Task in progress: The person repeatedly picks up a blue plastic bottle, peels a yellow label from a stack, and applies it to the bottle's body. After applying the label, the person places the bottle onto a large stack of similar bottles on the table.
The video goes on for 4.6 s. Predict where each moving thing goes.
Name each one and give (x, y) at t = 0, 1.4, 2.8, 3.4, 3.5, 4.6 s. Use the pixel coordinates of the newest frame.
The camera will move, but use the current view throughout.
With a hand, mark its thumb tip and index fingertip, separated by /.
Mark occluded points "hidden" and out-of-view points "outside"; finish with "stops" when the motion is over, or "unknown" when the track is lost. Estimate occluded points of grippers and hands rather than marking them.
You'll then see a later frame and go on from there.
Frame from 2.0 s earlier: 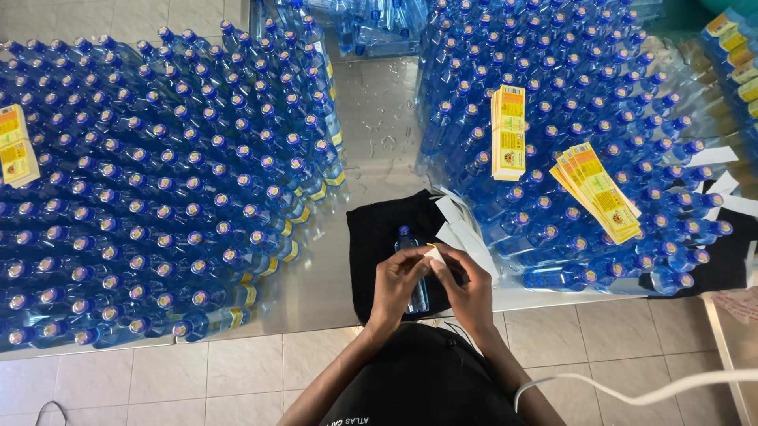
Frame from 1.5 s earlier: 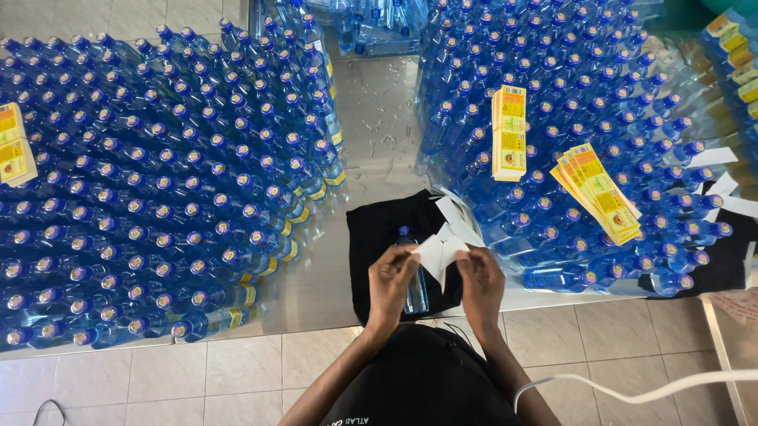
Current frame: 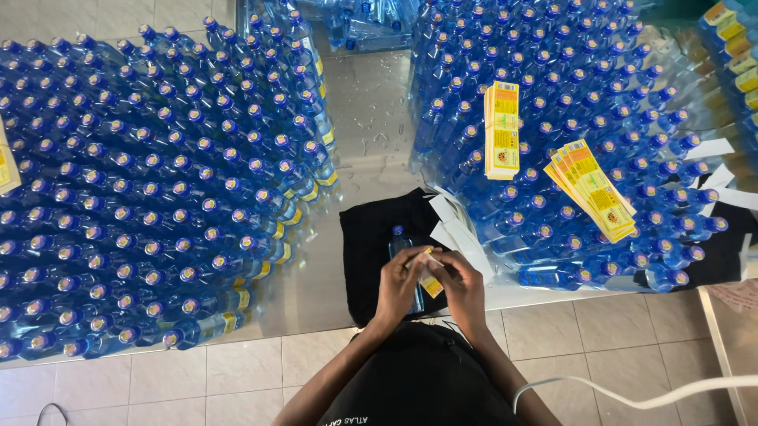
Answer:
blue plastic bottle: (406, 271) (406, 271) (406, 271) (406, 271) (406, 271) (380, 259)
yellow label: (430, 277) (414, 233) (406, 294) (406, 296) (407, 296) (369, 289)
left hand: (428, 259)/(433, 246) (419, 255)/(414, 242) (396, 296)/(386, 299) (396, 296)/(387, 300) (400, 295)/(389, 300) (372, 293)/(362, 294)
right hand: (429, 264)/(426, 260) (439, 252)/(426, 236) (423, 293)/(429, 293) (423, 294)/(430, 292) (423, 293)/(430, 292) (375, 288)/(376, 272)

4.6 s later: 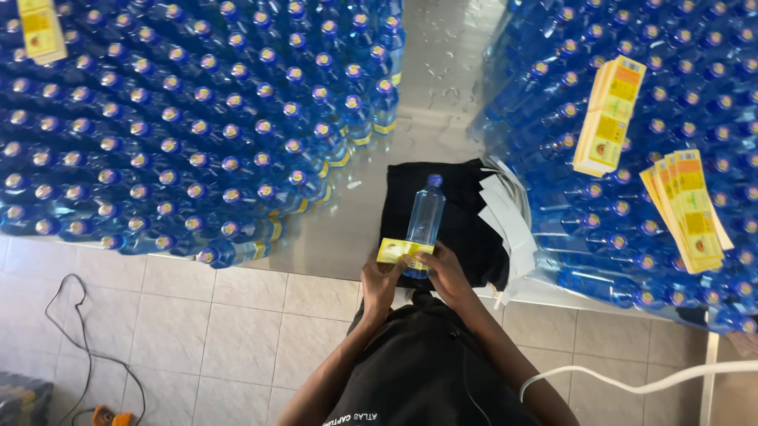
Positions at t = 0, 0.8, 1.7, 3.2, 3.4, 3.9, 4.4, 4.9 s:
blue plastic bottle: (424, 225) (402, 254) hidden hidden hidden hidden hidden hidden
blue plastic bottle: hidden hidden hidden (509, 209) (457, 222) (446, 252) (455, 258) (455, 258)
yellow label: hidden hidden hidden (662, 241) (574, 230) (487, 229) (481, 234) (485, 241)
left hand: (410, 259)/(397, 256) (401, 267)/(382, 237) (301, 234)/(280, 244) (502, 212)/(469, 184) (459, 205)/(432, 193) (447, 220)/(435, 208) (463, 213)/(460, 209) (477, 230)/(479, 223)
right hand: (412, 253)/(414, 237) (378, 277)/(392, 229) (653, 239)/(657, 231) (666, 284)/(686, 279) (580, 272)/(594, 259) (502, 268)/(507, 253) (490, 251)/(495, 236) (477, 241)/(492, 220)

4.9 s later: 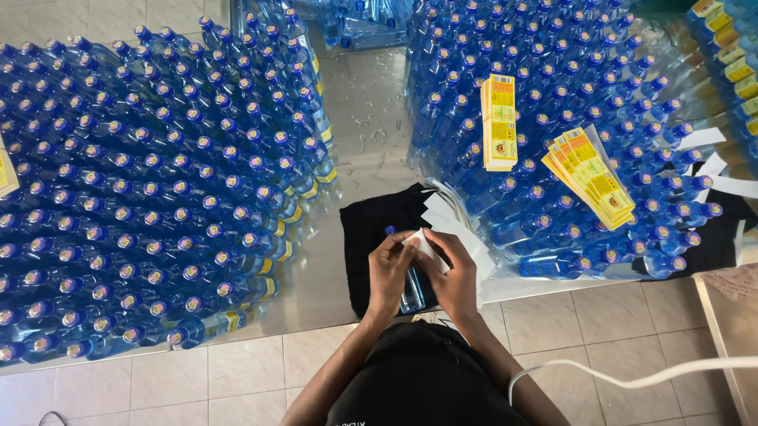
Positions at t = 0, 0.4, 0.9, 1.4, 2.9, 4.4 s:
yellow label: (426, 250) (428, 247) (431, 259) (427, 267) (440, 247) (443, 274)
left hand: (418, 242)/(419, 236) (424, 245)/(424, 235) (434, 247)/(430, 237) (434, 243)/(427, 234) (436, 261)/(429, 246) (434, 257)/(436, 252)
right hand: (419, 251)/(425, 230) (430, 248)/(431, 232) (446, 240)/(445, 235) (447, 245)/(440, 247) (431, 262)/(430, 240) (440, 250)/(427, 245)

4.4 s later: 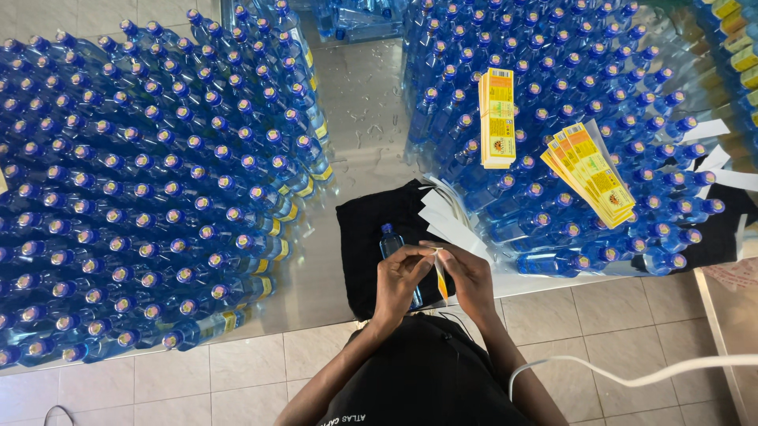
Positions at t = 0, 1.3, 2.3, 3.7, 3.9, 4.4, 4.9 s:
yellow label: (441, 275) (420, 276) (478, 281) (390, 242) (386, 251) (403, 287) (402, 291)
left hand: (432, 258)/(434, 252) (391, 256)/(401, 253) (475, 250)/(489, 253) (382, 250)/(378, 245) (371, 253)/(374, 253) (394, 290)/(389, 298) (394, 292)/(389, 300)
right hand: (438, 251)/(425, 245) (462, 251)/(457, 252) (476, 269)/(473, 262) (405, 271)/(397, 258) (414, 276)/(402, 272) (418, 285)/(424, 285) (414, 289)/(421, 290)

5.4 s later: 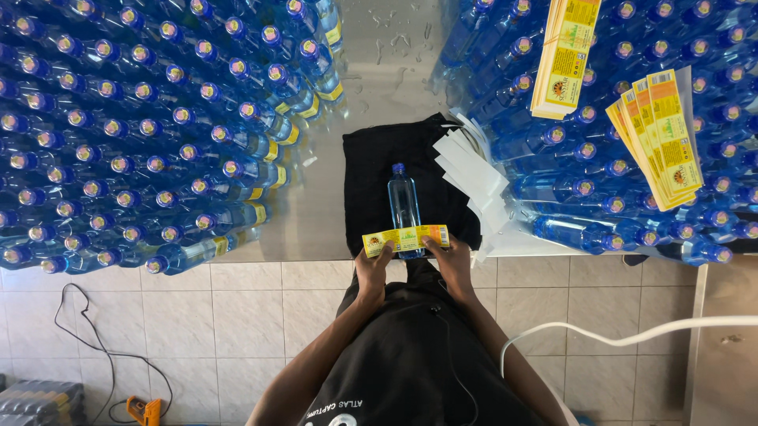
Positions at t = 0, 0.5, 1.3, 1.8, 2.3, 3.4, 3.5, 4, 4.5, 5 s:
blue plastic bottle: (405, 212) (405, 211) (358, 172) (392, 164) (383, 183) hidden hidden hidden hidden hidden
yellow label: (406, 239) (399, 235) (340, 204) (377, 195) (377, 209) hidden hidden hidden hidden hidden
blue plastic bottle: hidden hidden hidden hidden hidden hidden hidden (524, 148) (511, 155) (437, 184)
left hand: (396, 241)/(388, 247) (396, 236)/(389, 237) (331, 214)/(303, 198) (386, 227)/(358, 184) (397, 215)/(367, 175) (340, 200)/(316, 180) (359, 192)/(343, 173) (518, 162)/(525, 123) (527, 161)/(521, 126) (438, 180)/(403, 153)
right hand: (418, 239)/(423, 241) (425, 233)/(439, 216) (343, 222)/(344, 184) (360, 212)/(369, 169) (364, 221)/(378, 177) (324, 181)/(329, 150) (377, 187)/(376, 166) (659, 165)/(688, 151) (661, 142)/(665, 142) (660, 159)/(662, 161)

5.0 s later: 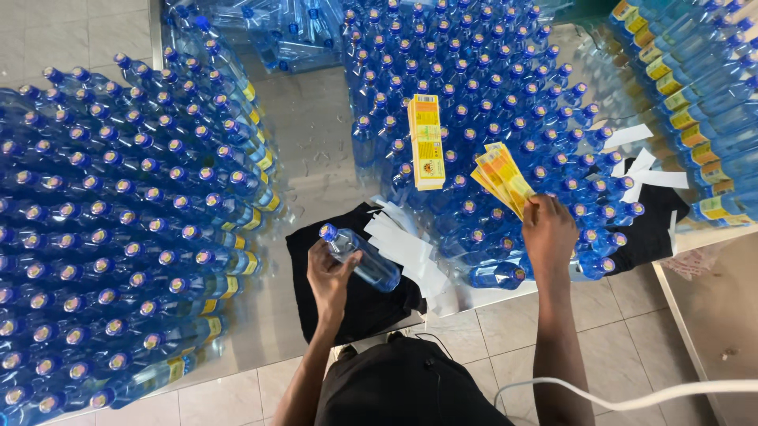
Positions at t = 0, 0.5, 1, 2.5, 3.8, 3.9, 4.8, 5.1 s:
blue plastic bottle: (361, 258) (349, 275) (355, 272) (331, 277) stops
yellow label: hidden hidden (512, 183) (352, 283) (356, 280) (357, 279) (372, 283) (345, 259)
left hand: (360, 255)/(329, 239) (341, 259)/(319, 256) (345, 253)/(329, 245) (343, 283)/(345, 276) (360, 293)/(359, 283) (358, 292)/(355, 279) (360, 283)/(363, 279) (319, 264)/(322, 261)
right hand: (527, 201)/(529, 202) (508, 207)/(523, 201) (529, 196)/(529, 190) (352, 295)/(352, 274) (352, 302)/(346, 283) (358, 299)/(351, 275) (376, 270)/(374, 268) (405, 280)/(401, 288)

